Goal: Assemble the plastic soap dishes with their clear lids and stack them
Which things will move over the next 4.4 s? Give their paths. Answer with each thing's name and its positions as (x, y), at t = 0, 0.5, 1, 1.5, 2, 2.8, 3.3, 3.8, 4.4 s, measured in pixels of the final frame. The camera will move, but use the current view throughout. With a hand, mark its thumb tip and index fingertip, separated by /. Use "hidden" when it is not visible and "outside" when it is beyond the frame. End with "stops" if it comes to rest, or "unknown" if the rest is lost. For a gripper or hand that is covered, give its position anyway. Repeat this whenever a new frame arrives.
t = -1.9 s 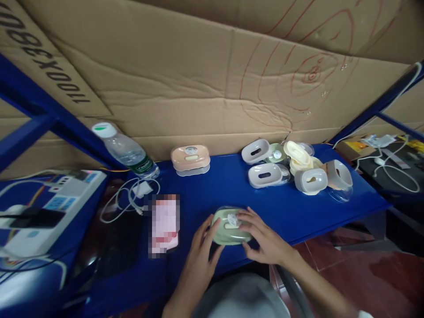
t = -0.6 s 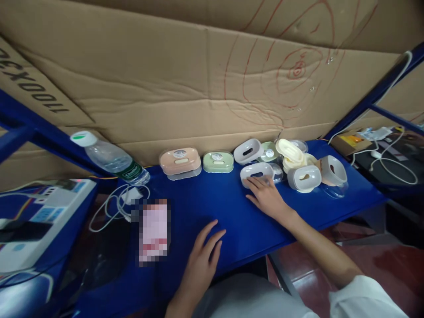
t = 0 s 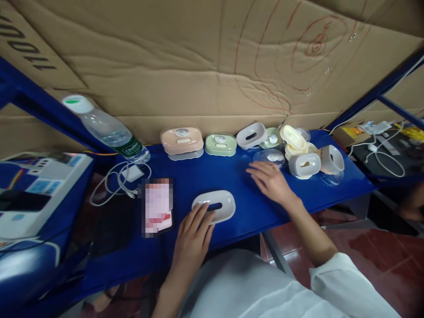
gray slotted soap dish: (214, 206) (220, 193) (217, 188) (216, 188) (197, 189) (206, 187) (211, 185) (212, 199) (227, 208)
gray slotted soap dish: (305, 165) (305, 161) (267, 130) (248, 167) (248, 167) (248, 167) (248, 167) (246, 169) (232, 173)
cream soap dish base: (293, 137) (293, 137) (293, 137) (289, 135) (223, 210) (207, 187) (212, 186) (212, 200) (226, 207)
left hand: (210, 225)/(216, 213) (216, 212)/(219, 201) (215, 207)/(217, 198) (216, 207)/(218, 198) (197, 212)/(196, 201) (206, 203)/(211, 194) (210, 203)/(216, 194) (208, 217)/(209, 205) (220, 222)/(217, 204)
right hand: (258, 176)/(250, 170) (299, 175)/(297, 168) (265, 141)/(262, 134) (291, 143)/(291, 138) (238, 213)/(231, 207) (237, 193)/(229, 180) (225, 195)/(216, 184) (248, 185)/(243, 175) (265, 176)/(263, 164)

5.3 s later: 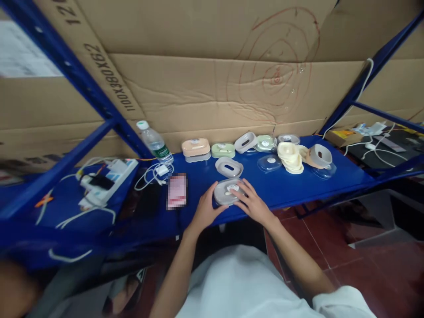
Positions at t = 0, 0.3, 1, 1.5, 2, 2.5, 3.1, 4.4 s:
gray slotted soap dish: (229, 193) (230, 197) (213, 181) (202, 165) stops
gray slotted soap dish: (229, 167) (229, 167) (224, 162) (227, 166) (228, 165) (228, 182) (222, 180) (233, 180)
cream soap dish base: (288, 152) (288, 152) (288, 152) (288, 152) (288, 152) (288, 152) (290, 145) (234, 189)
clear plastic lid: (229, 190) (230, 194) (214, 179) (202, 163) stops
left hand: (226, 204)/(217, 182) (229, 206)/(220, 182) (209, 190)/(212, 181) (197, 171)/(199, 165) (217, 182)/(219, 164) (227, 194)/(228, 185) (219, 195)/(220, 187) (228, 191)/(229, 182)
right hand: (236, 202)/(230, 189) (238, 202)/(232, 191) (229, 178)/(224, 169) (232, 173)/(226, 173) (231, 172)/(228, 170) (231, 164)/(228, 168) (280, 151)/(283, 148) (243, 190)/(239, 179)

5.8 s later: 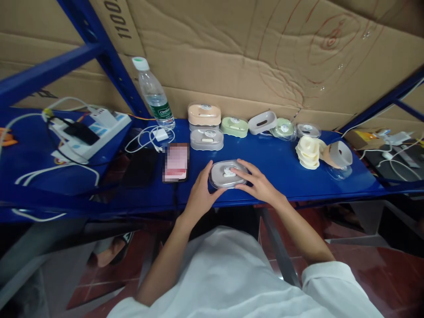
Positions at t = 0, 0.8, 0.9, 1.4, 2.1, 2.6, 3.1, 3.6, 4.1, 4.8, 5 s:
gray slotted soap dish: (229, 175) (231, 177) (231, 177) (242, 154) (238, 146) stops
gray slotted soap dish: (262, 122) (262, 122) (262, 122) (262, 122) (268, 153) (234, 180) (227, 170) (236, 183) (226, 179) stops
cream soap dish base: (308, 148) (308, 148) (308, 148) (308, 148) (308, 148) (313, 144) (249, 183) (238, 194) (227, 180) stops
clear plastic lid: (229, 172) (231, 175) (231, 174) (243, 152) (239, 144) stops
left hand: (224, 187)/(212, 161) (225, 188)/(220, 166) (224, 188)/(220, 165) (223, 186)/(217, 163) (231, 190)/(231, 170) (226, 196)/(235, 185) (220, 189)/(226, 176) (233, 200)/(240, 189) (220, 195)/(226, 187) (222, 190)/(221, 185) (221, 192)/(221, 184)
right hand: (237, 187)/(231, 170) (241, 190)/(235, 172) (240, 190)/(235, 172) (248, 167)/(247, 150) (266, 163)/(261, 158) (303, 144)/(306, 143) (264, 194)/(256, 189) (247, 198)/(241, 181) (252, 185)/(246, 170) (281, 140)/(292, 126) (275, 139)/(283, 123)

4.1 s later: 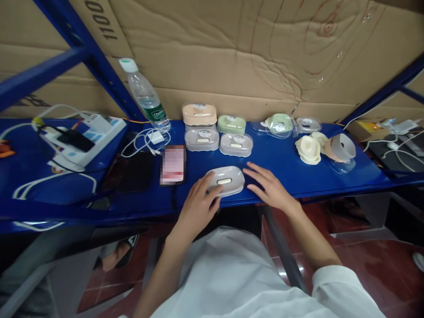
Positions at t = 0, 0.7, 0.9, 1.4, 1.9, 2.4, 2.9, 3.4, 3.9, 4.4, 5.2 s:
gray slotted soap dish: (225, 180) (222, 179) (222, 180) (222, 179) (219, 182) (222, 184) (234, 119) stops
green slotted soap dish: (280, 125) (280, 125) (280, 125) (280, 125) (280, 125) (280, 125) (280, 125) (275, 122) (275, 123) (277, 125) (222, 182)
cream soap dish base: (268, 124) (268, 124) (268, 124) (268, 124) (268, 124) (268, 124) (268, 124) (268, 124) (268, 124) (268, 124) (270, 149)
clear plastic lid: (280, 126) (281, 127) (278, 126) (268, 127) (218, 179) (221, 182) (234, 116) stops
left hand: (219, 198)/(224, 189) (220, 192)/(219, 187) (219, 194)/(219, 185) (218, 195)/(213, 169) (218, 196)/(207, 164) (221, 198)/(212, 167) (212, 187)/(214, 177) (213, 187)/(215, 179) (214, 188)/(217, 182) (218, 191)/(219, 175) (216, 199)/(214, 191)
right hand: (251, 186)/(244, 170) (279, 137)/(291, 122) (274, 137)/(281, 119) (266, 140)/(272, 124) (228, 196)/(218, 178) (230, 200)/(221, 178) (235, 125)/(237, 109) (271, 119)/(285, 106) (275, 130)/(275, 127) (279, 138)/(277, 131) (269, 163)/(269, 155)

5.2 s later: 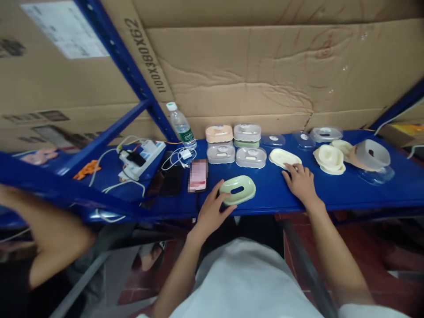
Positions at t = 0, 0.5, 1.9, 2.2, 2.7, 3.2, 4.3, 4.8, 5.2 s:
green slotted soap dish: (237, 190) (234, 190) (241, 187) (243, 187) (242, 187) (239, 183) (241, 184) (239, 184) (240, 171)
cream soap dish base: (285, 159) (264, 179) (234, 201) (236, 190) (235, 188) (238, 197) (233, 166) hidden hidden
clear plastic lid: (273, 140) (273, 140) (273, 140) (273, 140) (273, 140) (273, 140) (281, 162) (242, 182) (242, 169)
left hand: (233, 205)/(231, 198) (230, 203)/(229, 195) (239, 207)/(237, 193) (239, 204)/(233, 185) (239, 203)/(236, 191) (239, 197)/(233, 185) (233, 195)/(231, 179) (236, 195)/(228, 173) (234, 191)/(224, 171)
right hand: (283, 173)/(284, 164) (274, 187)/(273, 186) (258, 198)/(253, 181) (260, 197)/(255, 181) (259, 197)/(251, 183) (251, 189)/(246, 176) (281, 173)/(278, 159) (250, 194)/(240, 184) (249, 185)/(239, 167)

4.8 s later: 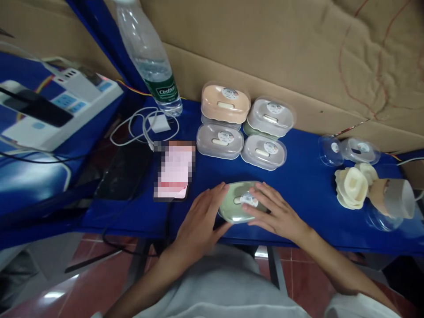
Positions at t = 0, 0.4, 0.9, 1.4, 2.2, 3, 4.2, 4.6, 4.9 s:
green slotted soap dish: (240, 203) (248, 188) (226, 134) stops
gray slotted soap dish: (399, 198) (399, 198) (399, 198) (399, 198) (399, 198) (399, 198) (238, 199) (243, 202) (244, 202)
cream soap dish base: (352, 186) (352, 186) (352, 186) (349, 182) (245, 209) (240, 202) (238, 199) (242, 202) (243, 201)
cream soap dish base: (348, 201) (348, 201) (348, 201) (342, 199) (330, 195) (334, 183) (348, 194) (335, 184) (322, 189)
clear plastic lid: (244, 200) (251, 186) (228, 129) stops
left hand: (232, 218)/(229, 187) (232, 218)/(224, 187) (230, 218)/(232, 194) (229, 218)/(235, 196) (239, 226)/(246, 219) (235, 219)/(238, 215) (230, 217)/(238, 193) (233, 219)/(239, 195) (233, 219)/(237, 190)
right hand: (251, 220)/(243, 207) (254, 209)/(254, 193) (230, 156)/(226, 125) (331, 185)/(348, 169) (306, 214)/(313, 195) (331, 174)/(336, 164) (258, 223)/(247, 208) (320, 193)/(333, 178) (318, 194)/(322, 181)

